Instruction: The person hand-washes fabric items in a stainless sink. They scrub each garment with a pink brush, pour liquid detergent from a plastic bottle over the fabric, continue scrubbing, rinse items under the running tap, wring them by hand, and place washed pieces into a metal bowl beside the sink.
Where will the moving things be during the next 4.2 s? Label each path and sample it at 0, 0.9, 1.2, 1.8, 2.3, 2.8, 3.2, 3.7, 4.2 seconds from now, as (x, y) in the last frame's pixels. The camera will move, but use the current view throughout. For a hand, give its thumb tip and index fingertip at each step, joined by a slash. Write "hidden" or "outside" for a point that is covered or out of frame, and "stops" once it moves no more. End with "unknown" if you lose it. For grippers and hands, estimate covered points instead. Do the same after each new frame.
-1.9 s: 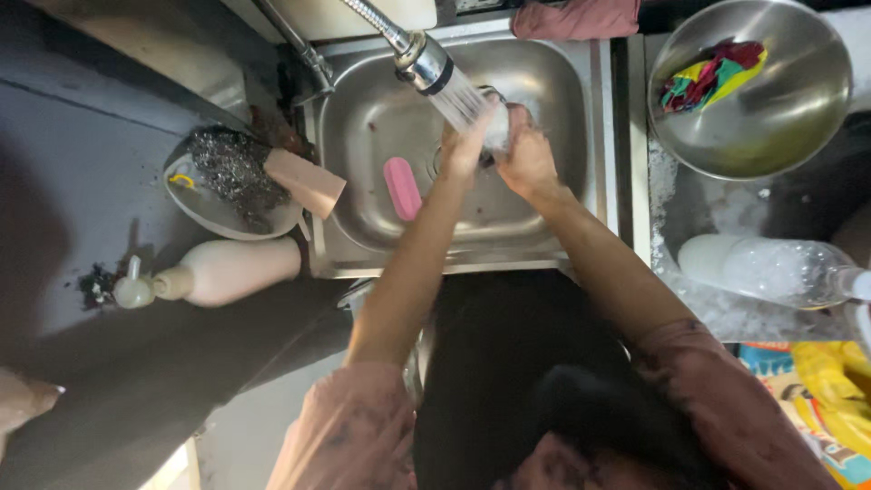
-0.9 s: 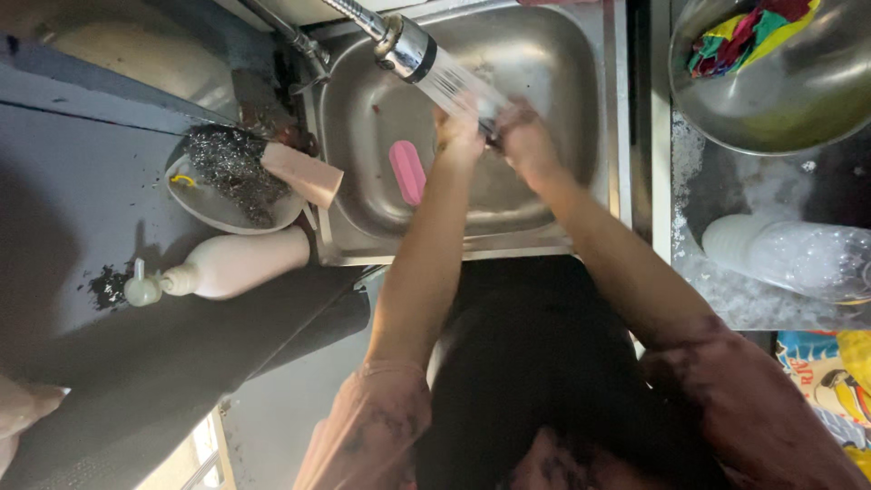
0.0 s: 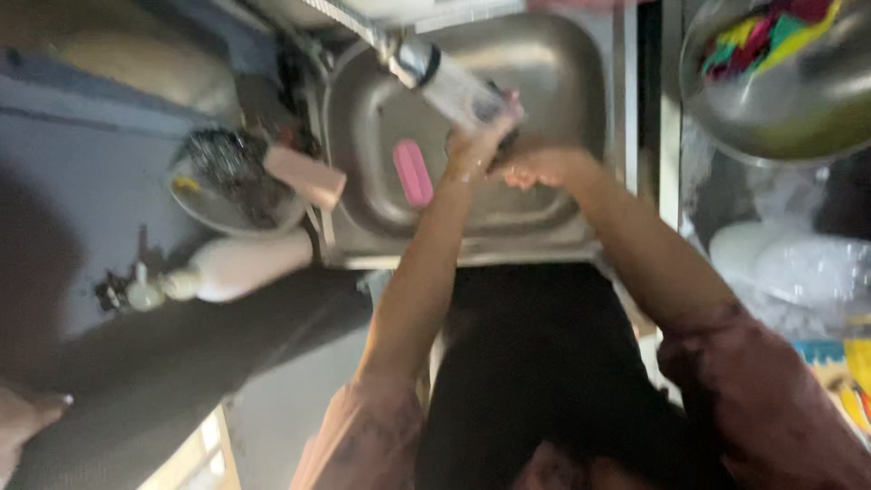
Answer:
black and white cloth: (498, 120) (536, 125) (523, 123) (515, 120) (493, 127) (506, 130) (484, 146) (858, 9) (742, 66)
maroon and yellow cloth: (585, 4) (585, 4) (585, 4) (585, 4) (585, 4) (585, 4) (585, 4) (585, 4) outside
metal tap lever: (313, 83) (313, 83) (313, 83) (313, 83) (313, 83) (313, 83) (313, 83) (320, 63) (321, 63)
left hand: (501, 87)/(484, 74) (571, 146)/(575, 132) (582, 131)/(583, 117) (496, 102)/(515, 87) (475, 100)/(470, 88) (509, 67)/(510, 88) (470, 75)/(478, 87) (360, 75)/(352, 42) (583, 10)/outside
right hand: (487, 168)/(499, 168) (490, 97)/(488, 106) (482, 93)/(481, 98) (512, 105)/(515, 82) (503, 164)/(508, 118) (486, 147)/(494, 117) (472, 181)/(477, 184) (827, 88)/(845, 55) (717, 89)/(751, 60)

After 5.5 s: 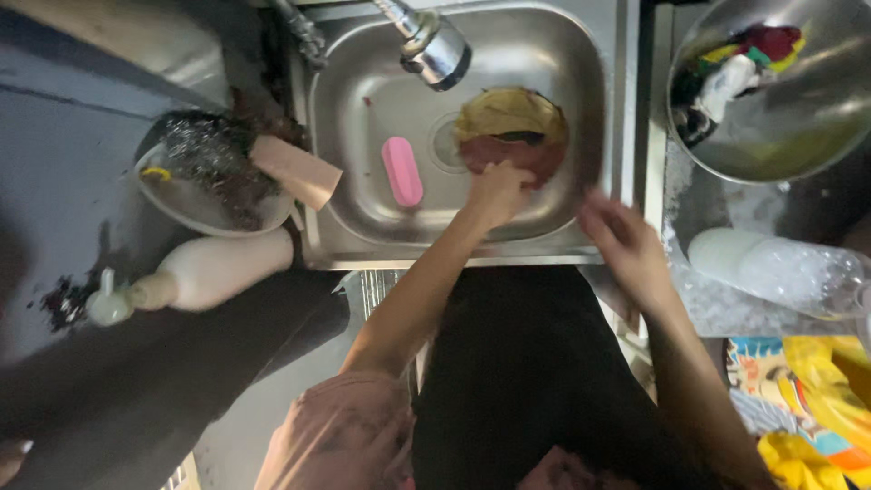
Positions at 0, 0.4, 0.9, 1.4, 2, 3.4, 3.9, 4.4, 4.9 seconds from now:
maroon and yellow cloth: (512, 136) (506, 136) (494, 132) (517, 135) (517, 135) (517, 135) (517, 135) (517, 135) (504, 128)
clear plastic detergent bottle: (778, 272) (782, 290) (818, 277) (448, 200) (447, 187) (443, 173) (452, 205) (425, 180) (437, 194)
left hand: (521, 189)/(532, 181) (518, 168)/(536, 147) (536, 151)/(537, 123) (444, 212)/(443, 163) (442, 194)/(427, 144) (436, 183)/(414, 122) (433, 221)/(422, 153) (413, 197)/(388, 132) (430, 221)/(402, 149)
right hand: (591, 225)/(592, 200) (703, 258)/(741, 266) (709, 280)/(780, 244) (439, 208)/(427, 205) (452, 192)/(426, 196) (537, 230)/(525, 221) (538, 231)/(525, 221) (535, 230)/(522, 222) (489, 181)/(487, 161)

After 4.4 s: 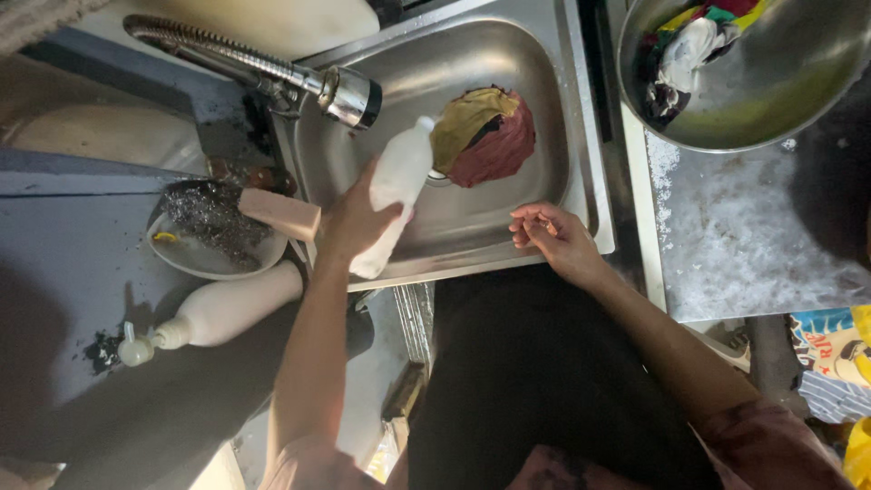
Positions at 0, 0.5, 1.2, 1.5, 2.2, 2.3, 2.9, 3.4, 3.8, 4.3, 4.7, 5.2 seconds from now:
clear plastic detergent bottle: (393, 196) (404, 204) (398, 201) (419, 197) (423, 222) (419, 232) (418, 239) (405, 180) (419, 228) (377, 282) (453, 367) (472, 260)
left hand: (401, 211)/(370, 155) (416, 231)/(378, 169) (407, 222)/(372, 169) (426, 211)/(398, 160) (433, 235)/(417, 179) (425, 244)/(405, 185) (426, 250)/(397, 198) (414, 191)/(377, 150) (426, 243)/(395, 188) (406, 298)/(343, 264) (482, 380)/(439, 343) (510, 340)/(498, 336)
right hand: (525, 223)/(514, 218) (484, 181)/(479, 162) (495, 120)/(483, 108) (510, 153)/(520, 116) (515, 206)/(510, 188) (516, 206)/(510, 189) (524, 205)/(511, 191) (518, 205)/(507, 196) (532, 205)/(522, 202) (539, 170)/(536, 172) (452, 360)/(431, 340) (474, 254)/(467, 246)

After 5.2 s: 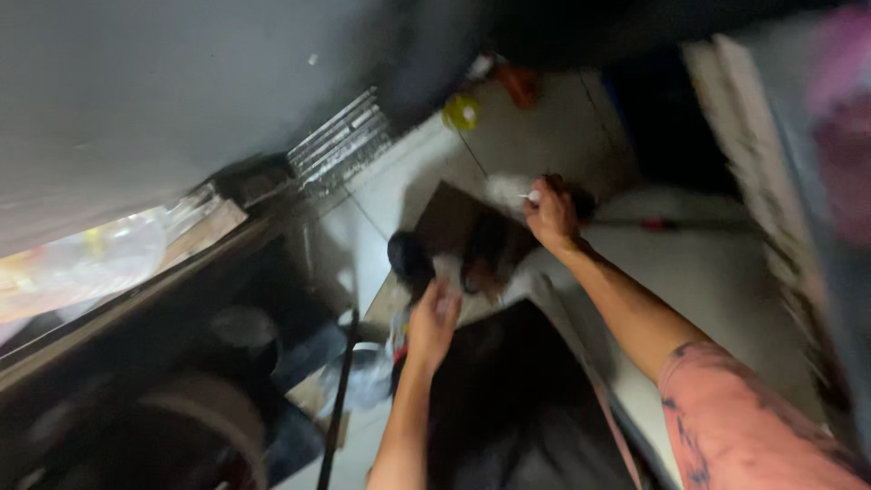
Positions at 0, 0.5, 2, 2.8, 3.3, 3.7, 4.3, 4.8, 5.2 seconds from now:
maroon and yellow cloth: (844, 170) hidden (754, 175) (740, 174) (749, 166) (776, 139) (770, 159) (770, 166) (767, 170)
pink scrub brush: (841, 61) hidden (853, 202) outside outside (840, 221) outside (858, 59) (852, 113)
left hand: (458, 298)/(444, 276) (334, 364)/(322, 353) (824, 140)/(854, 133) (824, 128)/(859, 117) (825, 130)/(865, 112) (837, 126)/outside (854, 125)/outside (777, 104)/(837, 57) (745, 135)/(806, 124)
right hand: (524, 194)/(532, 181) (500, 115)/(504, 98) (699, 242)/(724, 194) (675, 243)/(713, 205) (675, 242)/(714, 206) (669, 246)/(710, 209) (695, 240)/(740, 203) (763, 178)/(775, 144) (723, 221)/(777, 199)

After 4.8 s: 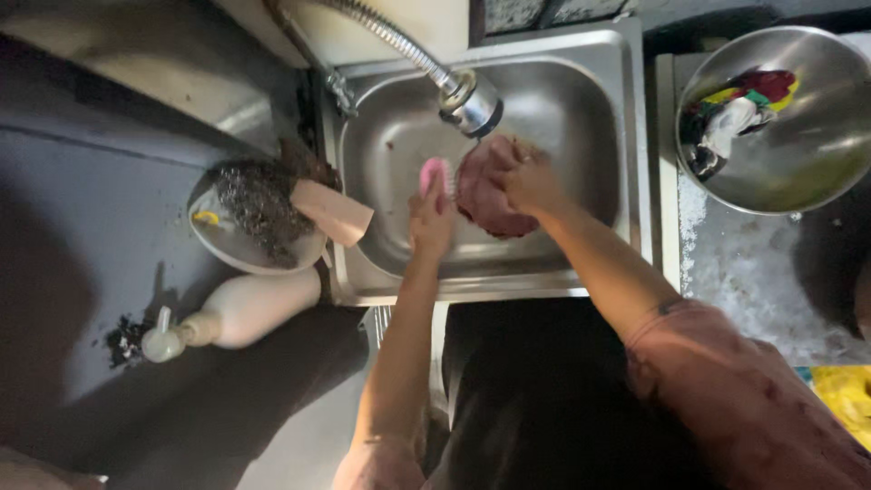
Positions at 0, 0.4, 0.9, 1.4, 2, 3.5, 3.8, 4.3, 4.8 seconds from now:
maroon and yellow cloth: (499, 188) (506, 183) (501, 180) (496, 174) (499, 182) (516, 177) (498, 170) (511, 184) (508, 182)
pink scrub brush: (435, 181) (473, 168) (501, 156) (483, 132) (467, 124) (509, 142) (534, 172) (497, 142) (488, 133)
left hand: (454, 193)/(443, 165) (470, 200)/(482, 168) (497, 176)/(492, 158) (485, 160)/(476, 148) (463, 144)/(452, 138) (506, 156)/(492, 146) (505, 163)/(494, 148) (500, 156)/(491, 143) (500, 153)/(492, 140)
right hand: (504, 195)/(489, 180) (525, 217)/(532, 177) (531, 237)/(526, 204) (525, 239)/(527, 204) (522, 247)/(519, 242) (527, 231)/(531, 200) (530, 244)/(530, 206) (526, 246)/(528, 202) (524, 240)/(525, 196)

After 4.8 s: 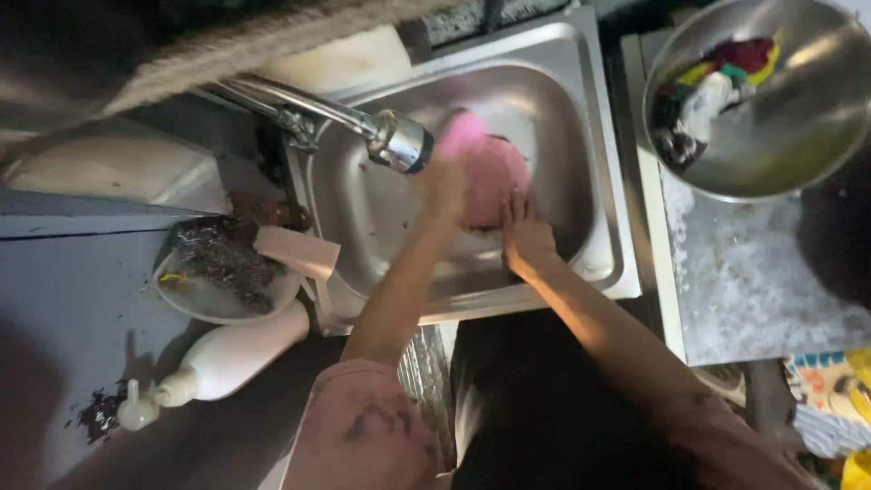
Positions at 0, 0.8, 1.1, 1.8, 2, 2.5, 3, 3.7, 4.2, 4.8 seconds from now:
maroon and yellow cloth: (490, 182) (498, 162) (476, 164) (489, 177) (487, 169) (466, 161) (491, 161) (505, 167) (494, 176) (482, 160)
pink scrub brush: (460, 136) (454, 159) (516, 157) (439, 169) (420, 173) (397, 196) (522, 179) (497, 141) (463, 135) (515, 169)
left hand: (475, 155)/(465, 143) (464, 192)/(455, 161) (514, 169)/(491, 135) (437, 155)/(439, 156) (426, 187)/(417, 161) (410, 197)/(389, 172) (501, 190)/(517, 166) (481, 136)/(472, 135) (469, 147)/(460, 130) (484, 153)/(476, 141)
right hand: (514, 239)/(509, 194) (515, 204)/(522, 164) (523, 239)/(517, 209) (523, 236)/(523, 211) (502, 205)/(501, 189) (494, 132)/(496, 135) (533, 222)/(534, 195) (526, 230)/(527, 188) (519, 238)/(527, 189) (525, 238)/(526, 199)

